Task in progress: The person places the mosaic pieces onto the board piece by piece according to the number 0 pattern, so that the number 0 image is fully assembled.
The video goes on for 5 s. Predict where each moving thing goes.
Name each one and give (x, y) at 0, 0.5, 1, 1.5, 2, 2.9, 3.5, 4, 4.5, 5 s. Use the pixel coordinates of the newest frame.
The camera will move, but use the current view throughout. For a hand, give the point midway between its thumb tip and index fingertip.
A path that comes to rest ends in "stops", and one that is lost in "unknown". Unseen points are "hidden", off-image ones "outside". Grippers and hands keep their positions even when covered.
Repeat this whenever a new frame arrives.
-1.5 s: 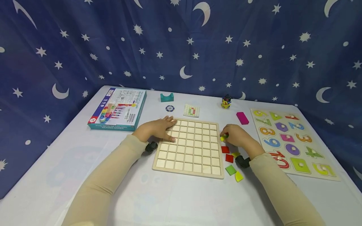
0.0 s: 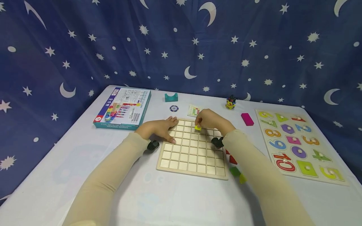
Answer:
yellow quarter-circle tile: (198, 128) (188, 129) stops
yellow quarter-circle tile: (247, 143) (247, 143) (247, 143) (247, 143) (246, 143) (226, 130) (205, 129) (202, 131) stops
right hand: (196, 127) (185, 129) (201, 125) (235, 135) (244, 145) (225, 129) (204, 127) (200, 130) (201, 129) (225, 128)

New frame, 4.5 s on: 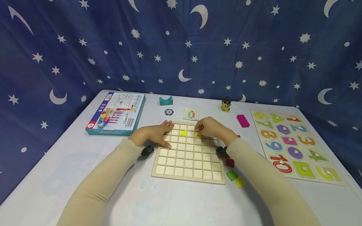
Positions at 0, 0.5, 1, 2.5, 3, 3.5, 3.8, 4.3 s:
red square tile: hidden hidden (237, 137) (197, 132) (192, 134) stops
right hand: (196, 132) (221, 131) (234, 138) (196, 130) (189, 132) (188, 133) (190, 129) (213, 133)

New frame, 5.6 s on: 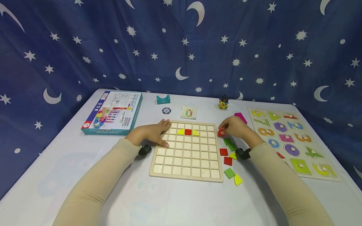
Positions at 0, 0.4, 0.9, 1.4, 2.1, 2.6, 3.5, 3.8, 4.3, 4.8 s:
red square tile: (221, 132) (208, 136) (197, 138) stops
red square tile: (223, 152) (223, 152) (223, 152) (223, 152) (223, 152) (223, 152) (223, 151) (223, 150) (219, 145) (202, 146)
right hand: (220, 131) (206, 134) (195, 135) (192, 138) (195, 137) (214, 145) (221, 152) (221, 151) (218, 144) (201, 143)

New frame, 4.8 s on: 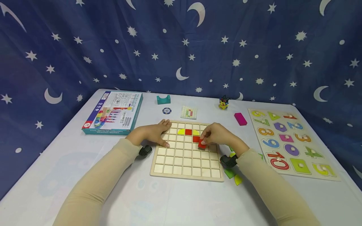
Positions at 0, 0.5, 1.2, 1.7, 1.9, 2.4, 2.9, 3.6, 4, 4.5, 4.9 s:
red square tile: (228, 161) (228, 161) (228, 161) (228, 161) (228, 161) (228, 161) (228, 160) (225, 155) (225, 154) (212, 151) (202, 150)
right hand: (201, 142) (194, 144) (194, 144) (205, 147) (211, 150) (222, 155) (225, 160) (224, 157) (224, 152) (211, 149) (201, 147)

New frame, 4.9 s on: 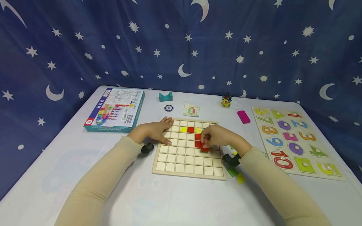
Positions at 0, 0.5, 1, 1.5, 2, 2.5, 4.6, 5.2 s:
yellow quarter-circle tile: (238, 154) (238, 154) (238, 154) (238, 154) (238, 154) (236, 153) (217, 154) (211, 151)
right hand: (203, 146) (196, 150) (196, 151) (209, 147) (228, 149) (235, 154) (216, 151) (209, 150)

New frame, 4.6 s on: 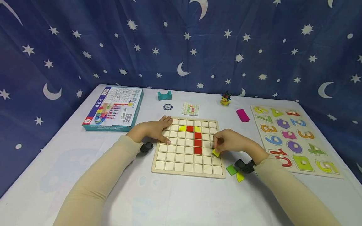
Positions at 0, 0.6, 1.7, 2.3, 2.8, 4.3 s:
yellow quarter-circle tile: (216, 153) (210, 150) (204, 151) (201, 157) stops
right hand: (215, 150) (208, 148) (201, 149) (198, 155) (194, 157) (228, 143)

